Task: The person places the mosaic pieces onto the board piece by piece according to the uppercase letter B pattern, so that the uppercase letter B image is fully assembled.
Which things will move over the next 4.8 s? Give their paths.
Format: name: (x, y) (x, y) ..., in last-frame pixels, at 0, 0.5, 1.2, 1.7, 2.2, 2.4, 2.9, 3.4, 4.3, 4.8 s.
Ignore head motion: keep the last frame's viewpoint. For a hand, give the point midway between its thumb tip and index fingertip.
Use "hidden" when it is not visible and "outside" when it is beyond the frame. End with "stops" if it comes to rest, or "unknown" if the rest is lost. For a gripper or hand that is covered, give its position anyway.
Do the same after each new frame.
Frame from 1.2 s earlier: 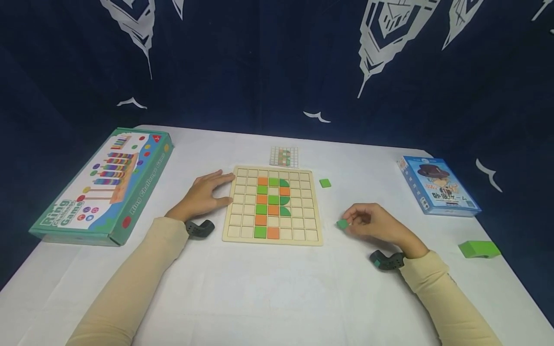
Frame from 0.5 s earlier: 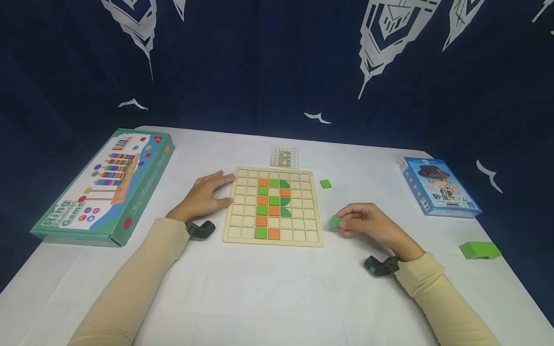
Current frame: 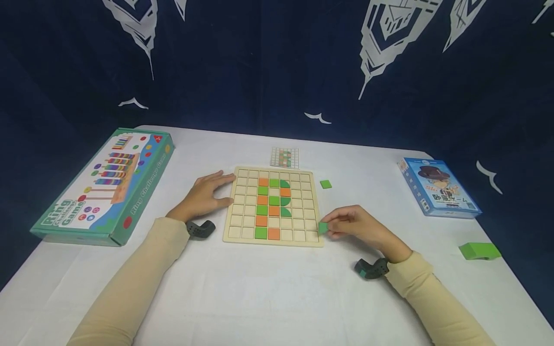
dark green quarter-circle tile: (323, 228) (306, 230) (289, 233) stops
right hand: (332, 226) (316, 228) (299, 230) (295, 232) (295, 233) (294, 233) (297, 222) (320, 184) (342, 178) (337, 184)

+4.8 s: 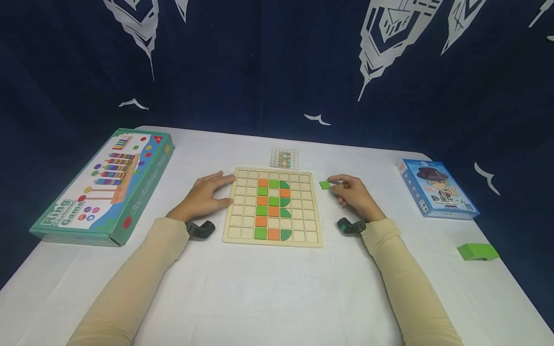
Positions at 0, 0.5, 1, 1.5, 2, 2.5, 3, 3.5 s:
light green square tile: (325, 185) (324, 186) (322, 183) (308, 196) (292, 213) (287, 222) stops
right hand: (336, 184) (334, 188) (332, 186) (318, 199) (303, 216) (299, 223) stops

